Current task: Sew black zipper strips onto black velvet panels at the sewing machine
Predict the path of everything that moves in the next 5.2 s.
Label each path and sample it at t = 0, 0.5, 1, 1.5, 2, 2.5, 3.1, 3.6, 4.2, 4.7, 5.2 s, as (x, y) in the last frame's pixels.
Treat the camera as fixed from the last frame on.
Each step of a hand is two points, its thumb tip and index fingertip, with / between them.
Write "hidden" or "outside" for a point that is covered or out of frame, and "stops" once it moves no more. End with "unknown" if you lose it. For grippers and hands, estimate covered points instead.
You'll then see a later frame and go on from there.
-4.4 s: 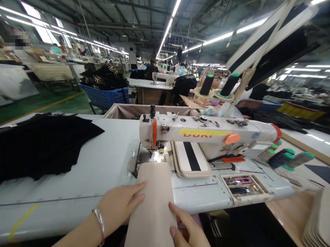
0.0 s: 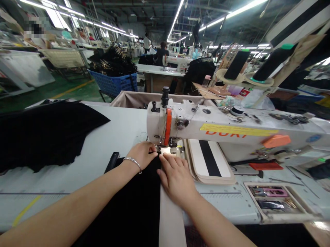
beige rounded panel: (169, 209) (171, 211) (169, 208) (171, 199) (174, 212) (170, 198) (166, 169) (167, 158) (167, 151) stops
black velvet panel with zipper: (131, 204) (134, 206) (133, 202) (131, 196) (133, 205) (130, 185) (134, 158) (137, 146) (137, 131) (136, 129) (135, 129)
left hand: (156, 154)/(154, 153) (155, 155)/(156, 154) (154, 164)/(160, 160) outside/(157, 238) (138, 243)/(156, 233) (149, 201)/(162, 187) (147, 200)/(159, 200) (150, 176)/(159, 176) (153, 153)/(159, 156) (153, 150)/(159, 154) (151, 149)/(157, 148)
right hand: (160, 171)/(160, 156) (159, 173)/(159, 158) (160, 172)/(159, 158) (160, 245)/(157, 219) outside (167, 236)/(157, 230) (160, 203)/(155, 195) (162, 184)/(158, 175) (161, 167)/(161, 156) (161, 166)/(161, 154) (163, 168)/(160, 157)

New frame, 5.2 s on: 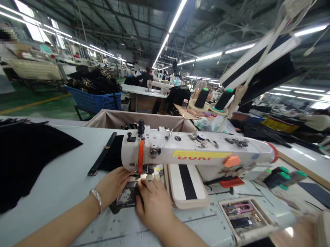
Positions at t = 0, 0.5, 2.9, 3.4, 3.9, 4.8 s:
beige rounded panel: (144, 177) (150, 124) hidden hidden hidden hidden
black velvet panel with zipper: (111, 155) (134, 124) hidden hidden hidden hidden
beige rounded panel with black stripe: (187, 183) (187, 183) outside (132, 243) (133, 243) (128, 237)
black velvet panel with zipper: (28, 159) (28, 159) (28, 159) (28, 159) (28, 159) (50, 198)
left hand: (128, 176)/(135, 174) (136, 171)/(139, 164) (134, 200)/(143, 190) (134, 194)/(142, 185) (134, 192)/(142, 185) unknown
right hand: (140, 198)/(138, 185) (148, 202)/(142, 194) unknown

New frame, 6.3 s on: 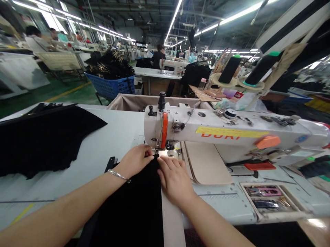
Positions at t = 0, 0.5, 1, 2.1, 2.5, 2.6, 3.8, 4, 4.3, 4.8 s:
beige rounded panel with black stripe: (170, 211) (170, 208) (168, 209) (170, 208) (168, 201) (168, 197) (166, 161) (166, 158) (164, 153) (164, 152)
black velvet panel with zipper: (131, 204) (132, 201) (130, 203) (128, 199) (129, 191) (129, 187) (133, 149) (133, 143) (133, 136) (133, 132)
left hand: (152, 156)/(152, 157) (152, 157)/(154, 156) (152, 163)/(158, 159) (137, 243)/(159, 228) (149, 199)/(164, 189) (151, 193)/(163, 183) (146, 179)/(156, 178) (148, 170)/(156, 170) (150, 160)/(156, 161) (150, 154)/(156, 156)
right hand: (160, 171)/(158, 159) (157, 172)/(157, 158) (157, 172)/(156, 158) outside (161, 243)/(154, 242) (159, 246)/(154, 232) (160, 189)/(156, 177) (160, 183)/(157, 171) (160, 173)/(159, 162) (159, 168)/(159, 157)

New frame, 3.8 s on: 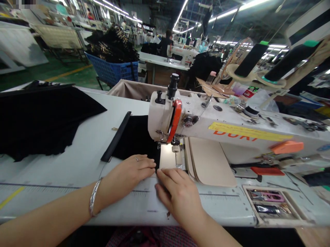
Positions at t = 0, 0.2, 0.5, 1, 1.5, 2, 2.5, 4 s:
beige rounded panel with black stripe: (168, 156) (168, 153) (166, 148) (166, 146) (166, 147) (166, 147) hidden hidden
black velvet panel with zipper: (134, 141) (135, 134) (134, 126) (135, 123) (134, 122) (134, 120) hidden hidden
beige rounded panel: (211, 162) (211, 162) (211, 162) (211, 162) (211, 162) (211, 162) (216, 161) (154, 200)
left hand: (146, 173)/(156, 173) (148, 164)/(157, 165) (151, 154)/(157, 155) (151, 147)/(158, 150) (150, 147)/(157, 150) (152, 141)/(156, 143) (149, 147)/(154, 140) (150, 165)/(160, 161)
right hand: (160, 185)/(156, 172) (160, 179)/(158, 166) (160, 168)/(160, 156) (160, 163)/(161, 152) (160, 164)/(161, 152) (163, 164)/(161, 152) (186, 175)/(188, 156) (174, 225)/(175, 199)

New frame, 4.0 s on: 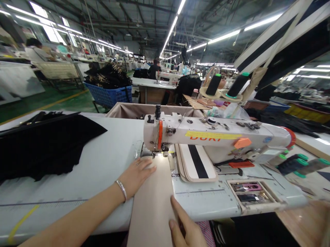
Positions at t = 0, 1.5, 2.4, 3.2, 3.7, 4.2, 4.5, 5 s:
beige rounded panel: (154, 202) (151, 201) (153, 206) (165, 207) (164, 208) (164, 197) (165, 202) (164, 195)
black velvet panel with zipper: (47, 144) (52, 141) (92, 198) (131, 205) (129, 204) (128, 195) (128, 196) (128, 186)
left hand: (148, 173)/(156, 169) (67, 142)/(70, 139) (118, 152)/(117, 154) (149, 157)/(150, 157) (149, 170)/(154, 164) outside/(152, 232) outside/(152, 243) (141, 214)/(159, 201)
right hand: (171, 219)/(171, 198) (157, 178)/(152, 170) (156, 174)/(153, 164) (153, 175)/(154, 160) (154, 175)/(154, 162) (157, 233)/(155, 213) outside/(153, 239) (159, 237)/(152, 227)

